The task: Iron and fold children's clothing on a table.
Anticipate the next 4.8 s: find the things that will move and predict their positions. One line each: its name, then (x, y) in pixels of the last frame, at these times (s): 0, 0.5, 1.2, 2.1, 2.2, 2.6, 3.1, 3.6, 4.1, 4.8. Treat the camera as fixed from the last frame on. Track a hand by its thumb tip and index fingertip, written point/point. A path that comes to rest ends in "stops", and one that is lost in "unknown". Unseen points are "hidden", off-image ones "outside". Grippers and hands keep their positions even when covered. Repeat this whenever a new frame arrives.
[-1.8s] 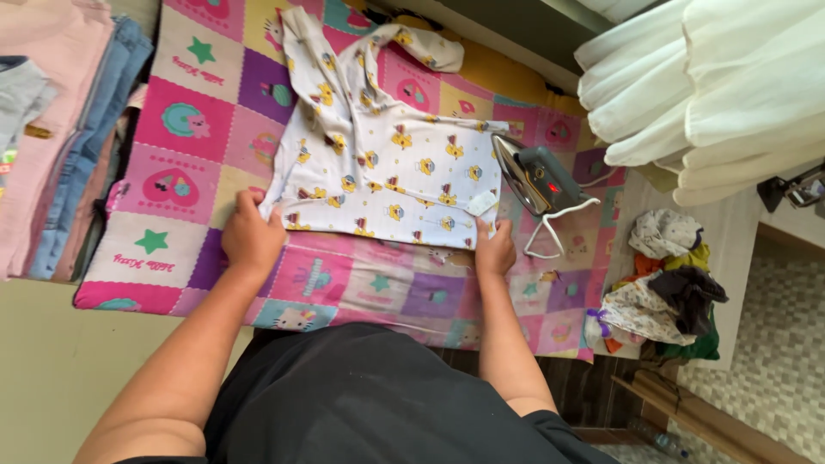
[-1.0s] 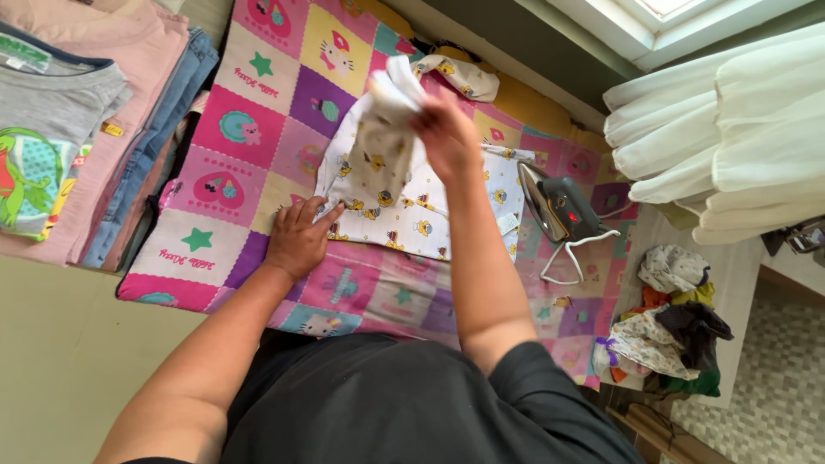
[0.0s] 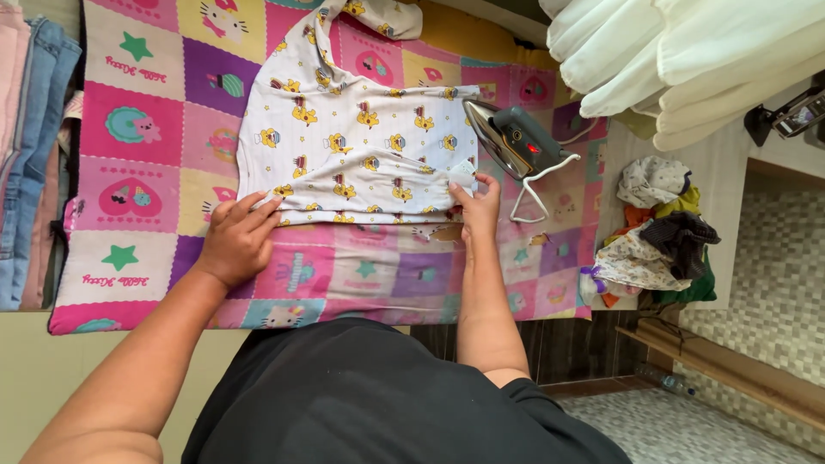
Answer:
dark gray electric iron: (513, 139) (513, 139) (513, 139) (400, 196) (423, 194) (399, 200) (388, 199) (330, 192) (432, 197) (394, 183)
left hand: (267, 227)/(275, 215) (349, 197)/(353, 172) (348, 211)/(360, 175) (286, 220)/(289, 198) (285, 218)/(288, 199) (315, 169)/(321, 163) (248, 92)/(190, 44) (241, 165)/(227, 139) (337, 187)/(335, 152) (337, 199)/(316, 153)
right hand: (451, 186)/(476, 175) (457, 185)/(472, 186) (430, 189)/(436, 164) (382, 206)/(410, 192) (396, 200)/(421, 189) (374, 207)/(400, 198) (362, 208)/(386, 197) (302, 207)/(324, 195) (408, 188)/(435, 183) (368, 184)/(393, 178)

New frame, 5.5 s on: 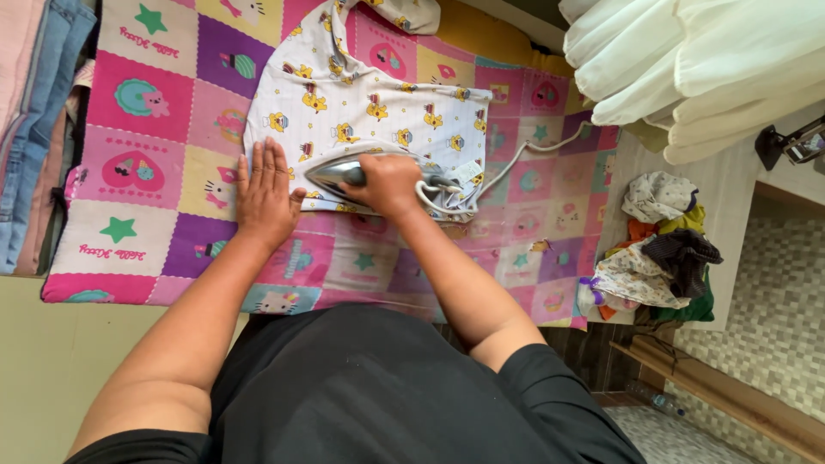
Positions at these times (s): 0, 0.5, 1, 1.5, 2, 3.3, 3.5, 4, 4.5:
white child's shirt with yellow cartoon print: (365, 129) (374, 134) (373, 128) (375, 132) (381, 146) (350, 166) (356, 182) (354, 175) (361, 173)
dark gray electric iron: (367, 175) (420, 192) (454, 201) (492, 182) (524, 159) (547, 149) stops
left hand: (307, 187)/(275, 144) (343, 176)/(317, 128) (375, 180)/(375, 143) (376, 179)/(373, 140) (294, 102)/(267, 83) (257, 131)/(261, 119) (257, 135)/(258, 114) (261, 128)/(253, 109) (357, 174)/(367, 144)
right hand: (340, 185)/(365, 172) (391, 187)/(414, 180) (430, 193)/(455, 186) (479, 164)/(505, 166) (515, 139)/(544, 141) (342, 113)/(340, 88) (336, 104)/(333, 76) (467, 162)/(481, 144) (393, 166)/(403, 140)

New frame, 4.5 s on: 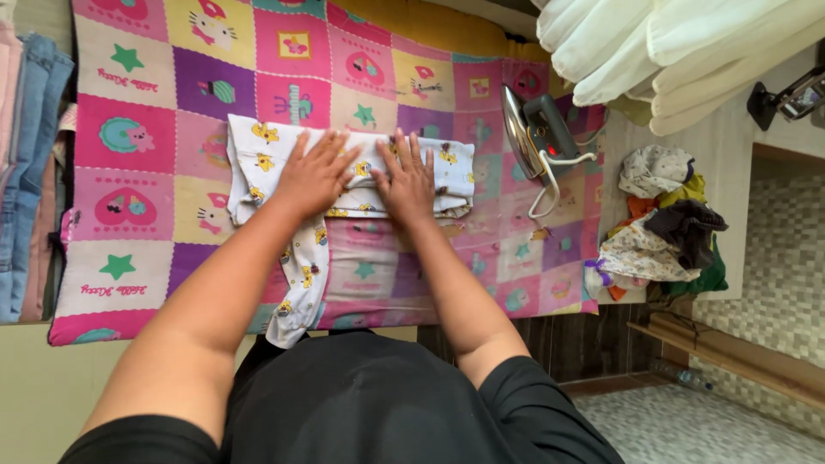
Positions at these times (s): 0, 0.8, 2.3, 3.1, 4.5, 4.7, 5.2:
white child's shirt with yellow cartoon print: (355, 174) (348, 172) (331, 176) (347, 171) (345, 167) (344, 165) (346, 158)
dark gray electric iron: (536, 131) (502, 127) (390, 144) (500, 137) stops
left hand: (351, 175)/(357, 144) (245, 119)/(226, 120) (238, 118)/(221, 115) (243, 118)/(222, 115) (280, 133)/(271, 121) (335, 157)/(325, 124) (351, 174)/(339, 128)
right hand: (385, 164)/(392, 136) (485, 111)/(514, 109) (369, 149)/(392, 132) (363, 243)/(337, 220) (440, 163)/(459, 155) (440, 158)/(451, 157) (436, 147)/(449, 151)

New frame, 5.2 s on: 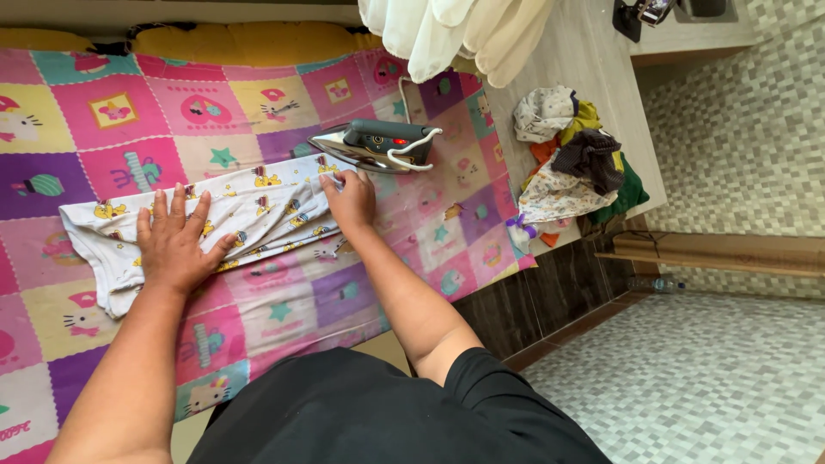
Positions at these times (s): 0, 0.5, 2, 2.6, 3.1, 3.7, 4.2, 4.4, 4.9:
white child's shirt with yellow cartoon print: (226, 222) (223, 220) (226, 230) (227, 229) (222, 234) (220, 249) (220, 242) (215, 234) (227, 245)
dark gray electric iron: (375, 144) (375, 144) (375, 144) (375, 144) (360, 166) (214, 247) (256, 229) (241, 252) (164, 256)
left hand: (235, 237)/(206, 194) (238, 248)/(206, 194) (244, 264)/(200, 198) (244, 271)/(198, 200) (245, 273)/(196, 204) (145, 239)/(113, 212) (136, 240)/(104, 213) (126, 241)/(106, 211) (105, 247)/(84, 214)
right hand: (322, 178)/(338, 177) (317, 180)/(331, 183) (344, 209)/(327, 196) (270, 217)/(265, 188) (337, 152)/(359, 116) (195, 240)/(221, 217) (245, 212)/(273, 197) (237, 253)/(264, 232) (154, 240)/(186, 222)

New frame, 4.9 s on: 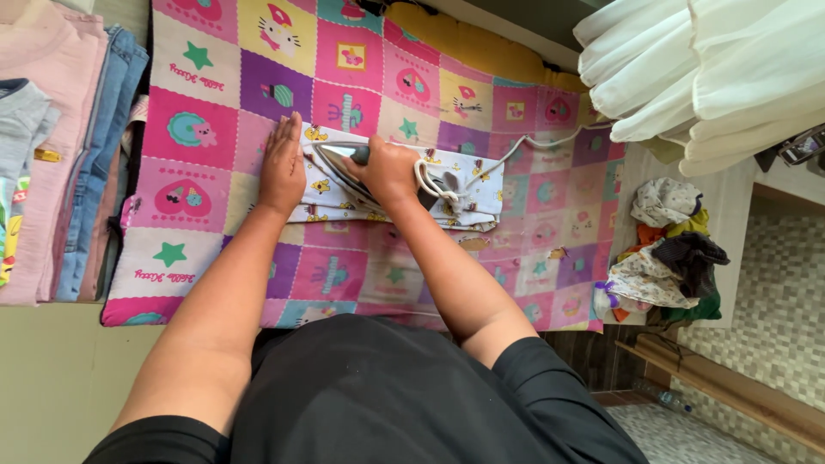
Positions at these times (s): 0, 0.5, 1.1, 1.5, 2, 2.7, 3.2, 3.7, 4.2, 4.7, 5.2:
white child's shirt with yellow cartoon print: (387, 187) (395, 186) (392, 182) (388, 179) (393, 178) (392, 180) (388, 175) (386, 182) (428, 165) (415, 170) (416, 166)
dark gray electric iron: (370, 174) (364, 174) (537, 205) (467, 195) (474, 192) (472, 184) (520, 113) stops
left hand: (297, 147)/(297, 113) (302, 146)/(299, 115) (348, 148)/(330, 108) (403, 174)/(393, 141) (404, 174)/(394, 140) (407, 180)/(390, 138) (324, 174)/(270, 136) (327, 179)/(329, 163) (433, 200)/(432, 169) (408, 180)/(397, 140) (411, 198)/(403, 145)
right hand: (342, 158)/(371, 154) (336, 159)/(366, 158) (511, 178)/(545, 183) (442, 179)/(472, 181) (448, 177)/(476, 175) (438, 171)/(468, 170) (409, 147)/(431, 113) (356, 170)/(366, 140) (422, 166)/(398, 151) (494, 150)/(459, 143) (418, 165)/(432, 140)

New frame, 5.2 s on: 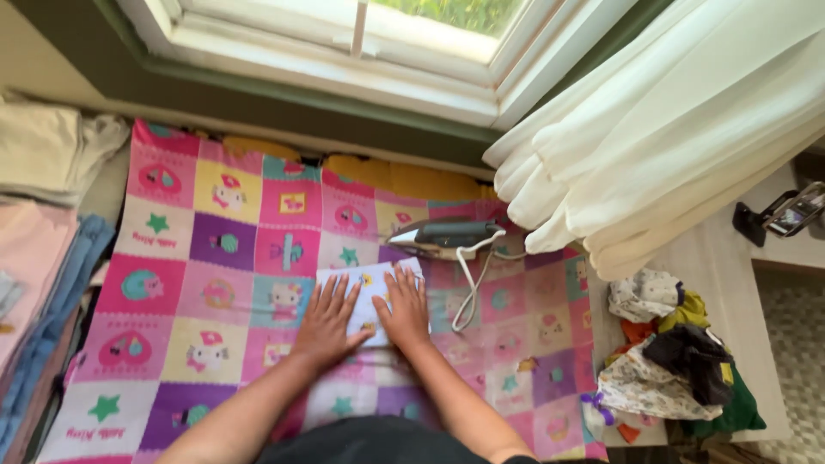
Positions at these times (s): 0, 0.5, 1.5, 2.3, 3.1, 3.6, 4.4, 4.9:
white child's shirt with yellow cartoon print: (371, 300) (368, 311) (366, 285) (367, 304) (346, 311) (346, 311) hidden hidden
dark gray electric iron: (445, 240) (439, 245) (363, 304) (373, 302) (408, 283) (408, 283) (408, 283) hidden
white-framed window sash: (380, 18) (380, 18) (380, 18) (380, 18) (380, 18) outside outside outside
left hand: (371, 332)/(356, 283) (358, 335)/(343, 288) (319, 351)/(319, 344) (335, 324)/(321, 295) (219, 144)/(174, 103) (237, 50)/outside (274, 8)/outside outside
right hand: (375, 298)/(387, 272) (412, 248)/(430, 225) (334, 303)/(361, 289) (347, 293)/(371, 290) (413, 178)/(425, 160) (412, 81)/(474, 78) (444, 12)/outside outside

